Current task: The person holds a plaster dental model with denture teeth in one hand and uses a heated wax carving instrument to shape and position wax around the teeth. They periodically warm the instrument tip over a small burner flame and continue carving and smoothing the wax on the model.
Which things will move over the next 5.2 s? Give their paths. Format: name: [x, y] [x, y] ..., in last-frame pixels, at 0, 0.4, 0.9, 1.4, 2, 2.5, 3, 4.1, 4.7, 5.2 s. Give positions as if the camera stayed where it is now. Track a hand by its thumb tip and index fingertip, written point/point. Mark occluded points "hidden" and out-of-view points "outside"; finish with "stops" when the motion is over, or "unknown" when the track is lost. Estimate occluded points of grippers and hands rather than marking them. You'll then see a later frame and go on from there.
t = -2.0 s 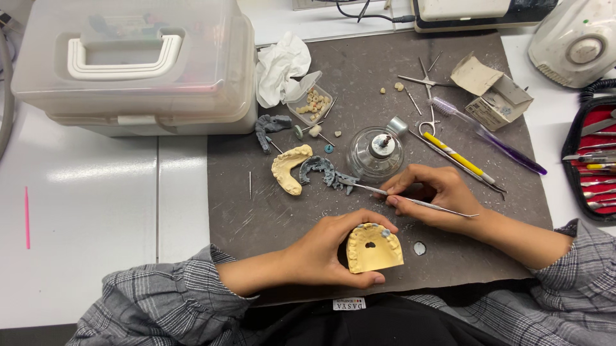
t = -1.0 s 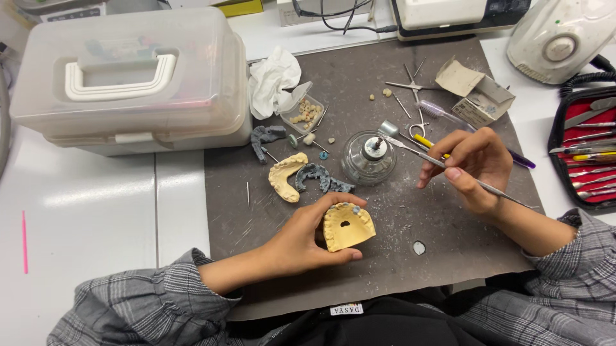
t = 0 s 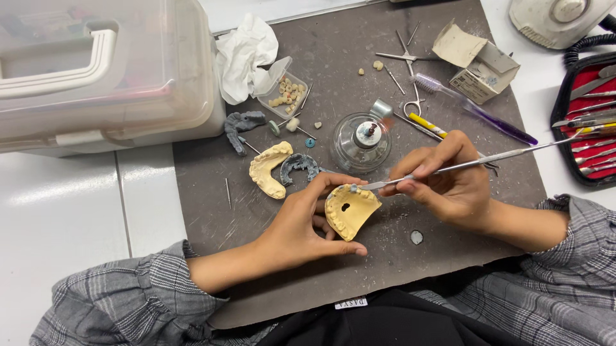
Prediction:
metal wax carving instrument: [475, 162] [478, 184] [477, 185] [477, 192] [475, 203] [475, 202] [476, 202] [479, 203] [481, 204] [476, 208]
left hand: [361, 254]/[357, 183] [363, 256]/[358, 186] [364, 256]/[358, 187] [364, 261]/[359, 191] [364, 263]/[358, 191] [364, 263]/[358, 191] [363, 264]/[357, 193] stops
right hand: [412, 185]/[424, 166] [398, 194]/[418, 180] [393, 192]/[410, 179] [392, 197]/[409, 187] [388, 207]/[402, 194] [390, 205]/[405, 193] [391, 205]/[405, 194] [392, 205]/[406, 194] [392, 205]/[406, 194] [390, 214]/[403, 199]

